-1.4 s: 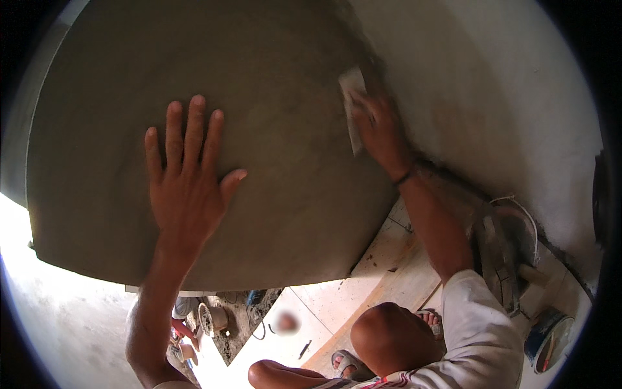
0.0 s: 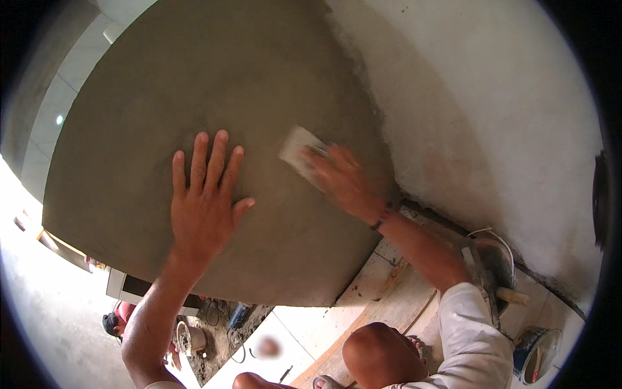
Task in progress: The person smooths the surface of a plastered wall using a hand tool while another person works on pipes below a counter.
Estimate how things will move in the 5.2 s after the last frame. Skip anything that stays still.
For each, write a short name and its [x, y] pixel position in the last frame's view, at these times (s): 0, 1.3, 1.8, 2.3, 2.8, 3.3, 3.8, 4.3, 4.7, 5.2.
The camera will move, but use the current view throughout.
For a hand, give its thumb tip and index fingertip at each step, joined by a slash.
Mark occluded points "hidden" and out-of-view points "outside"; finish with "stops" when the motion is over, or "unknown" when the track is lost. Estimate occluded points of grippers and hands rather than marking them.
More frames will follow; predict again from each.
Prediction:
rectangular plastering float: [309, 159] [360, 125] [294, 3] [363, 120] [353, 99] [338, 77] outside [367, 105] outside [168, 82]
left hand: [254, 201]/[233, 149] [297, 340]/[298, 306] unknown
right hand: [314, 166]/[306, 145] [367, 123]/[370, 108] outside [365, 122]/[365, 105] [359, 104]/[359, 85] [343, 73]/[343, 59] outside [366, 92]/[366, 76] outside [185, 96]/[162, 77]

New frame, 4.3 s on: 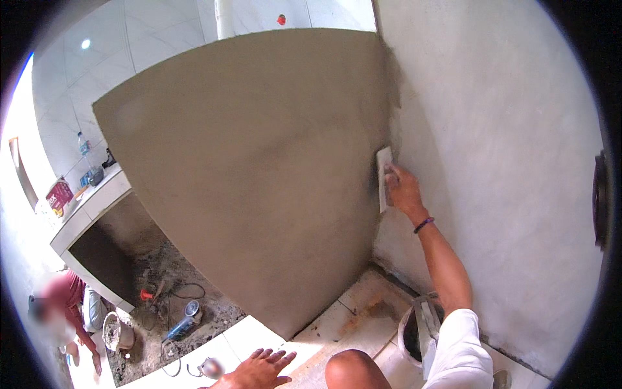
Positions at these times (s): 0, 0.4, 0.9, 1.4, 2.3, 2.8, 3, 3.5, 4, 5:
rectangular plastering float: [385, 179] [366, 62] [294, 93] [333, 87] [365, 85] [366, 90] [316, 90] [322, 140] [361, 129] [381, 56]
left hand: [292, 379]/[292, 354] [282, 374]/[283, 342] [250, 337]/[246, 309] [150, 193]/[123, 137] [249, 51]/[238, 24] [289, 73]/[300, 24] [301, 110]/[306, 50] [311, 109]/[313, 55] [308, 105]/[310, 49] [311, 165]/[320, 105]
right hand: [389, 170]/[392, 158] [369, 55]/[373, 46] [301, 113]/[292, 85] [325, 92]/[323, 69] [362, 81]/[361, 65] [369, 83]/[369, 70] [331, 100]/[328, 85] [335, 149]/[333, 127] [362, 126]/[363, 111] [387, 40]/[387, 32]

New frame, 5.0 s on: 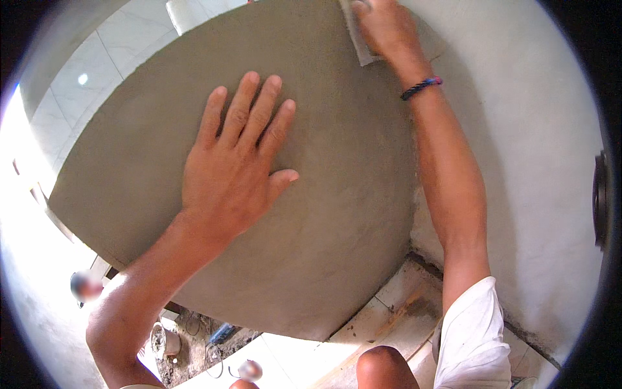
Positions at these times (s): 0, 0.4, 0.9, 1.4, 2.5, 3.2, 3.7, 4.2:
rectangular plastering float: [363, 26] [383, 164] [386, 123] [370, 184] [350, 224] [311, 222] [322, 246] [258, 242]
left hand: [295, 177]/[289, 105] [298, 206]/[298, 136] [297, 255]/[298, 195] [289, 276]/[294, 219] [283, 329]/[292, 291] [286, 356]/[289, 321] [272, 346]/[253, 315] [183, 301]/[149, 254]
right hand: [362, 5]/outside [382, 159]/[386, 138] [390, 121]/[393, 105] [370, 204]/[376, 183] [349, 220]/[351, 201] [311, 222]/[306, 200] [321, 245]/[318, 227] [261, 241]/[254, 217]

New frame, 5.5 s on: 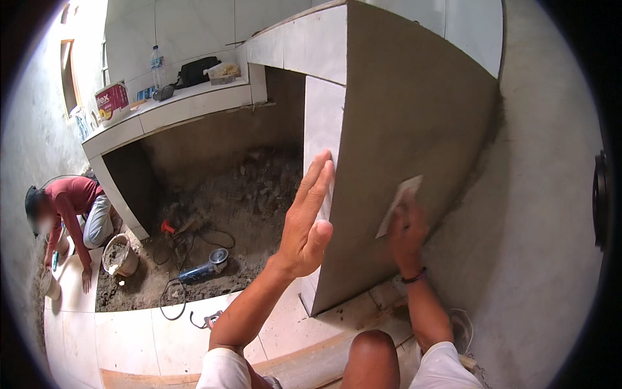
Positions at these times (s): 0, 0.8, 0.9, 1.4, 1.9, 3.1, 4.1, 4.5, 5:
rectangular plastering float: [399, 206] [425, 83] [394, 94] [400, 52] [414, 66] [367, 136] [394, 160] [419, 175] [424, 143]
left hand: [328, 226]/[325, 160] [352, 187]/[354, 125] [350, 184]/[349, 123] [352, 181]/[348, 119] [349, 191]/[312, 128] [306, 218]/[289, 157] [348, 254]/[318, 185] [320, 259]/[327, 214] [317, 248]/[331, 205]
right hand: [398, 206]/[406, 186] [428, 82]/[432, 62] [400, 100]/[405, 74] [415, 47]/[417, 25] [423, 62]/[428, 42] [372, 144]/[381, 117] [389, 174]/[396, 153] [417, 179]/[428, 159] [426, 145]/[434, 124]

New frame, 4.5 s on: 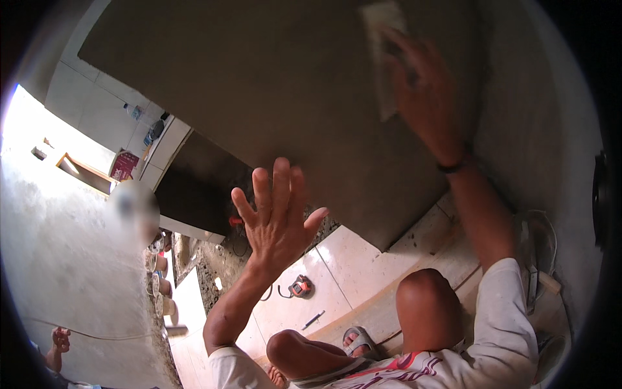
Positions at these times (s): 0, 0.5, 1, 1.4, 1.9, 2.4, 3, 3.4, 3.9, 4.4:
rectangular plastering float: [389, 58] [354, 16] [368, 43] [416, 134] [387, 158] [392, 162] [413, 125] [400, 161] [411, 147] [425, 113]
left hand: [326, 214]/[295, 170] [315, 205]/[295, 158] [309, 207]/[252, 166] [313, 208]/[272, 159] [240, 222]/[226, 170] [282, 209]/[262, 166] [321, 193]/[270, 167] [329, 187]/[282, 161] [329, 184]/[270, 161] [322, 186]/[271, 169]
right hand: [390, 64]/[384, 31] [357, 16]/outside [371, 35]/[365, 7] [415, 144]/[413, 124] [387, 172]/[380, 152] [393, 171]/[385, 154] [413, 132]/[413, 112] [402, 174]/[396, 161] [405, 158]/[405, 138] [421, 121]/[426, 99]

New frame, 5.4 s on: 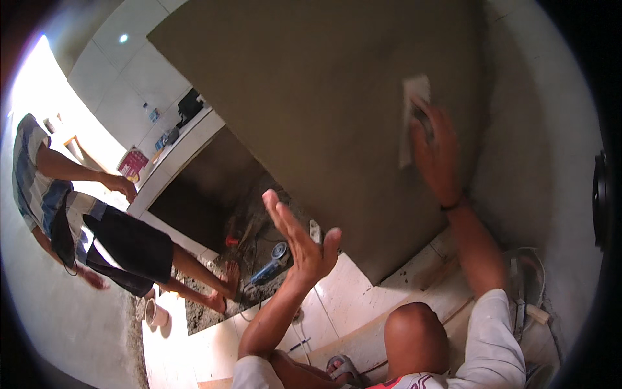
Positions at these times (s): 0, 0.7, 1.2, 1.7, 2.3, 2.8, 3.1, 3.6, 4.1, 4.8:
rectangular plastering float: [415, 121] [351, 128] [324, 111] [319, 66] [374, 80] [435, 225] [471, 237] [464, 284] [488, 278] [465, 274]
left hand: [340, 232]/[280, 204] [334, 223]/[325, 169] [323, 235]/[320, 184] [332, 242]/[281, 200] [318, 172]/[262, 151] [309, 213]/[305, 210] [330, 234]/[329, 228] [345, 230]/[345, 225] [351, 238]/[349, 232] [352, 231]/[350, 224]
right hand: [415, 124]/[418, 99] [358, 147]/[346, 118] [336, 131]/[318, 102] [320, 58]/[316, 33] [377, 76]/[381, 53] [436, 218]/[447, 199] [472, 236]/[485, 198] [466, 278]/[473, 250] [491, 273]/[498, 245] [465, 272]/[473, 244]

